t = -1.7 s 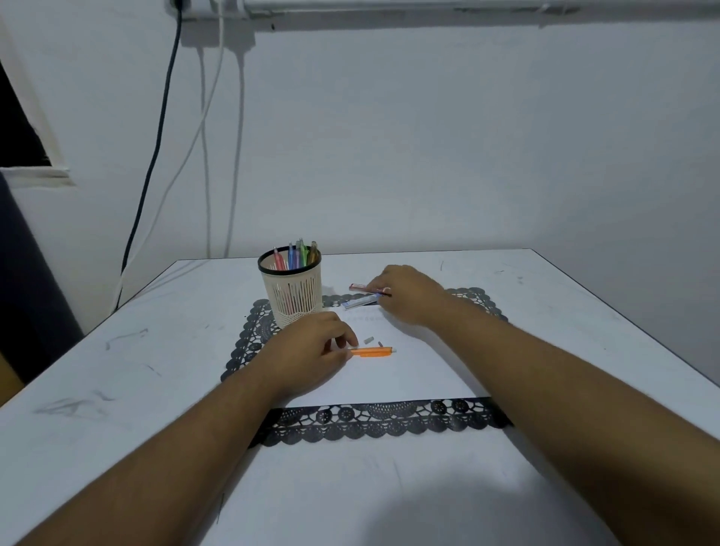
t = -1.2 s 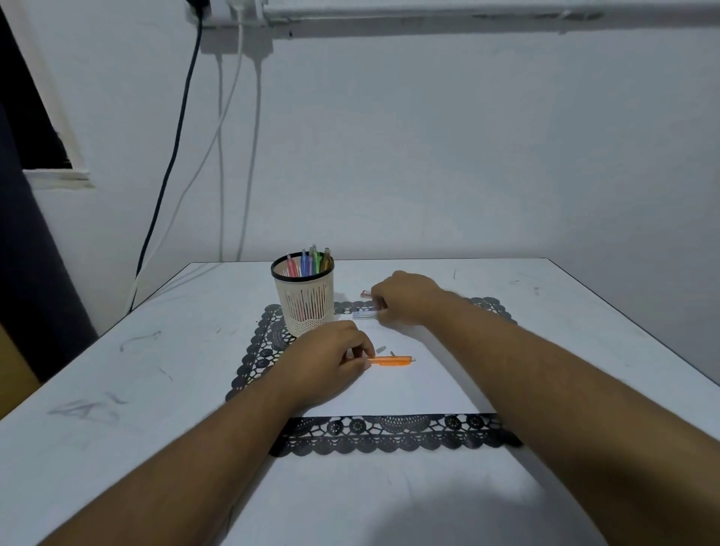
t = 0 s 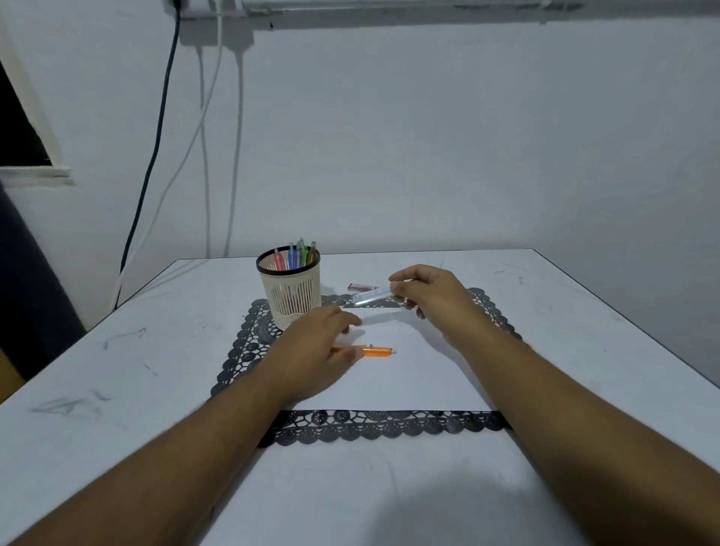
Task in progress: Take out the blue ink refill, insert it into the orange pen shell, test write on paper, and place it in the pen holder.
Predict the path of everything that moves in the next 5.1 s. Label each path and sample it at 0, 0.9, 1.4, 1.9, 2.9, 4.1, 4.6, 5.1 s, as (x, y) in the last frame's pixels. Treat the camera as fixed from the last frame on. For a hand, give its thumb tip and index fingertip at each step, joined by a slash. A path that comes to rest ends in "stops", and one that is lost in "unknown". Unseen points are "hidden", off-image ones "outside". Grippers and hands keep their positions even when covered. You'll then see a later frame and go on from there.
clear refill case with blue cap: (372, 296) (344, 303) (337, 295) (335, 295) (338, 303) (350, 308) (347, 298) (364, 287)
thin refill stick: hidden hidden hidden hidden hidden hidden (406, 279) (426, 285)
left hand: (362, 345)/(364, 322) (341, 311)/(339, 300) (337, 302)/(334, 281) (335, 303)/(337, 288) (340, 314)/(340, 300) (352, 322)/(354, 315) (351, 315)/(347, 289) (365, 298)/(371, 270)
right hand: (397, 286)/(393, 283) (369, 293)/(358, 300) (358, 309)/(353, 309) (354, 313)/(349, 311) (369, 294)/(364, 291) (377, 275)/(374, 276) (403, 260)/(400, 262) (424, 272)/(421, 266)

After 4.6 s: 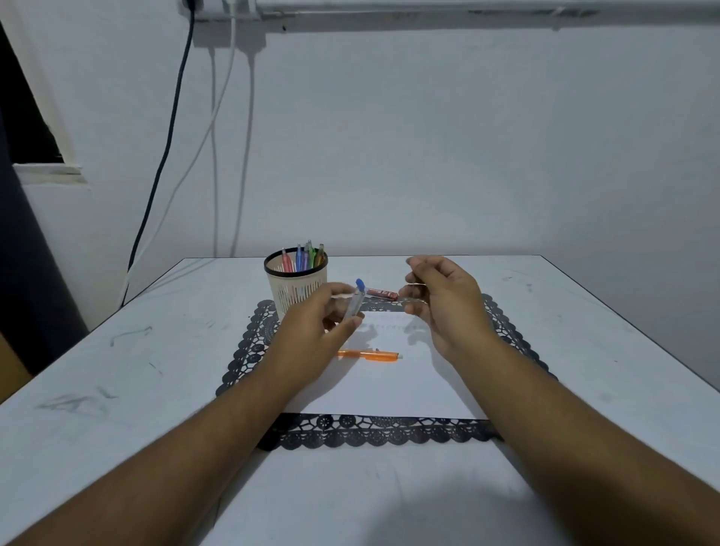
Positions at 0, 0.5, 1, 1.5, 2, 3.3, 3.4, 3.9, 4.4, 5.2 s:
orange mechanical pen: (362, 355) (362, 355) (362, 355) (362, 355) (368, 356) (359, 311) stops
clear refill case with blue cap: (354, 302) (371, 291) (390, 297) (389, 301) (379, 304) stops
thin refill stick: (414, 284) (434, 290) hidden hidden hidden (386, 291) (391, 289) (389, 289) (389, 289) hidden
left hand: (358, 318)/(354, 292) (372, 302)/(379, 273) (374, 299)/(379, 293) (384, 297)/(394, 289) (374, 355)/(374, 338) (348, 314)/(355, 317) stops
right hand: (411, 265)/(408, 266) (432, 277)/(429, 271) (423, 291)/(420, 278) (466, 285)/(458, 276) (447, 285)/(435, 280) (398, 284)/(397, 280) (401, 280)/(401, 277) (402, 280)/(402, 277) (406, 278)/(404, 275) (394, 284)/(393, 282)

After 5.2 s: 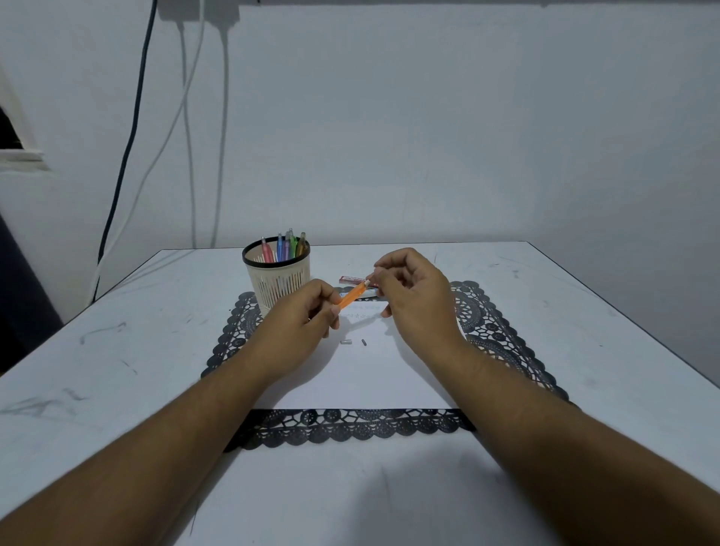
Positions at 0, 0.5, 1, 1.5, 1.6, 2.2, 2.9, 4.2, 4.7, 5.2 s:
small silver pen cap: (347, 342) (347, 342) (347, 342) (347, 342) (347, 342) (347, 342) (347, 342) (368, 283) (365, 283) hidden
tiny dark pen plug: (363, 342) (362, 341) (365, 312) (369, 283) (368, 282) (366, 285) hidden hidden hidden hidden
right hand: (380, 273)/(378, 271) (356, 328)/(359, 328) (372, 340)/(368, 339) (374, 283)/(374, 281) (374, 282)/(371, 281) (372, 282)/(369, 288) (348, 332)/(353, 332) (374, 273)/(372, 278) (372, 276)/(372, 285) (365, 277)/(372, 293)

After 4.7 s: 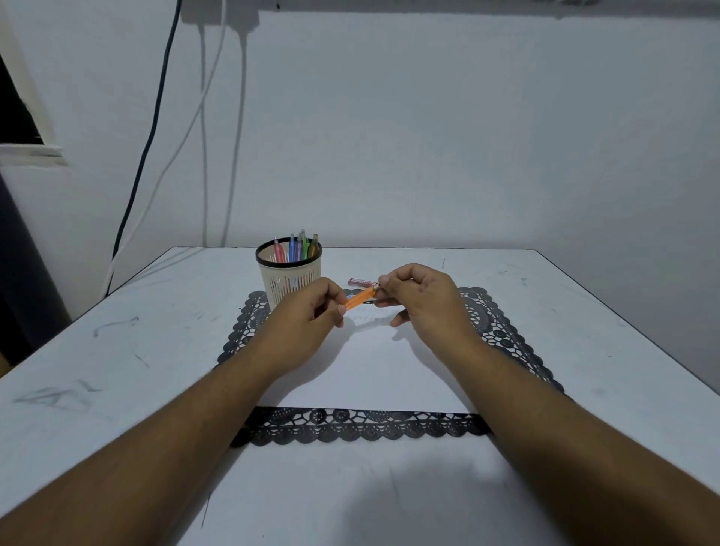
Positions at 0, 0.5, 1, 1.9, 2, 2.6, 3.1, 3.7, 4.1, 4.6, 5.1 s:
orange mechanical pen: (353, 302) (357, 305) (369, 289) (401, 291) stops
small silver pen cap: (377, 286) hidden hidden (439, 251) stops
left hand: (342, 306)/(347, 308) (346, 308)/(351, 311) (348, 306)/(358, 299) (366, 328)/(367, 331) (366, 328)/(367, 332) (362, 324)/(360, 329) stops
right hand: (384, 278)/(383, 288) (377, 280)/(383, 296) (388, 268)/(386, 274) (435, 253)/(434, 273) (434, 254)/(436, 273) (432, 247)/(421, 271) (434, 249)/(430, 275) (439, 247)/(432, 275) (431, 251)/(431, 274) stops

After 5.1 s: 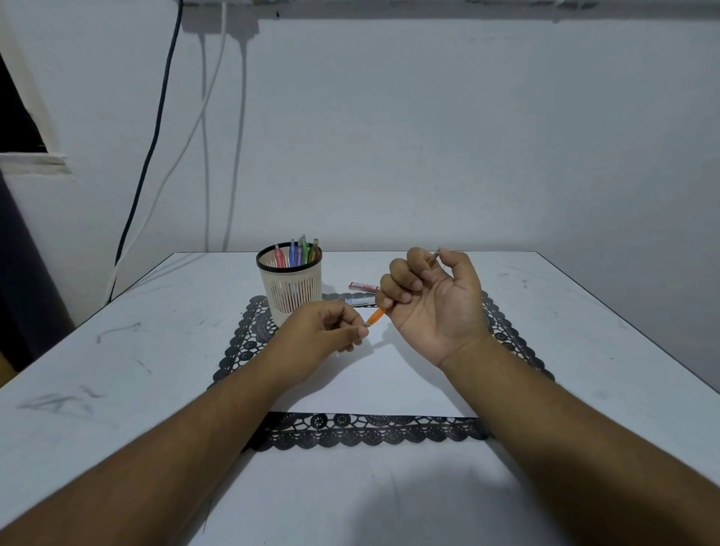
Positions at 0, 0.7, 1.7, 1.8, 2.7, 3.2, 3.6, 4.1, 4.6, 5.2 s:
orange mechanical pen: (401, 292) (405, 290) (406, 288) (405, 287) (403, 286) (461, 271) (421, 291) (449, 280) (396, 289) (475, 284)
small silver pen cap: (435, 254) (443, 254) (448, 255) (448, 254) (447, 252) (505, 260) (458, 277) (485, 267) (424, 275) (508, 263)
white paper sheet: (372, 360) (372, 360) (372, 360) (372, 360) (372, 360) (373, 349) (368, 345) (366, 354) stops
left hand: (364, 332)/(361, 334) (363, 332)/(365, 332) (363, 324)/(362, 329) (364, 323)/(362, 329) (361, 318)/(362, 325) (424, 416)/(437, 378) (430, 395)/(427, 364) (349, 348)/(331, 348) (316, 336)/(314, 347) (334, 345)/(331, 347)
right hand: (429, 253)/(429, 280) (441, 251)/(434, 277) (447, 246)/(436, 275) (445, 248)/(437, 277) (413, 255)/(412, 268) (449, 261)/(442, 268) (392, 288)/(383, 294) (423, 283)/(415, 283) (371, 309)/(368, 302) (446, 306)/(446, 302)

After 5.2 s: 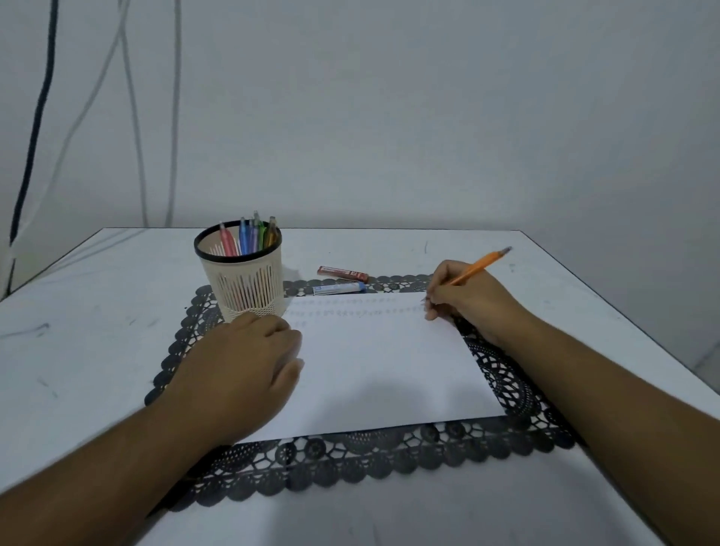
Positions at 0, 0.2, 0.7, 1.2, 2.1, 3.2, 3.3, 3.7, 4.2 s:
orange mechanical pen: (467, 274) (419, 267) (351, 280) (349, 281) (349, 281) (352, 279) (353, 280) (361, 274) (358, 276)
small silver pen cap: (506, 250) (459, 246) (382, 246) (376, 249) (375, 248) (377, 247) (379, 247) (387, 242) (383, 243)
left hand: (301, 353)/(299, 352) (284, 343)/(262, 369) (261, 345)/(253, 356) (272, 347)/(289, 335) (275, 347)/(287, 338) (272, 349)/(277, 350) (272, 351)/(276, 352) (270, 349)/(276, 352) (272, 348)/(289, 339)
right hand: (432, 297)/(434, 293) (381, 293)/(380, 293) (320, 311)/(322, 306) (321, 315)/(325, 312) (320, 316)/(329, 312) (327, 315)/(334, 311) (328, 313)/(334, 310) (331, 308)/(341, 304) (331, 309)/(342, 305)

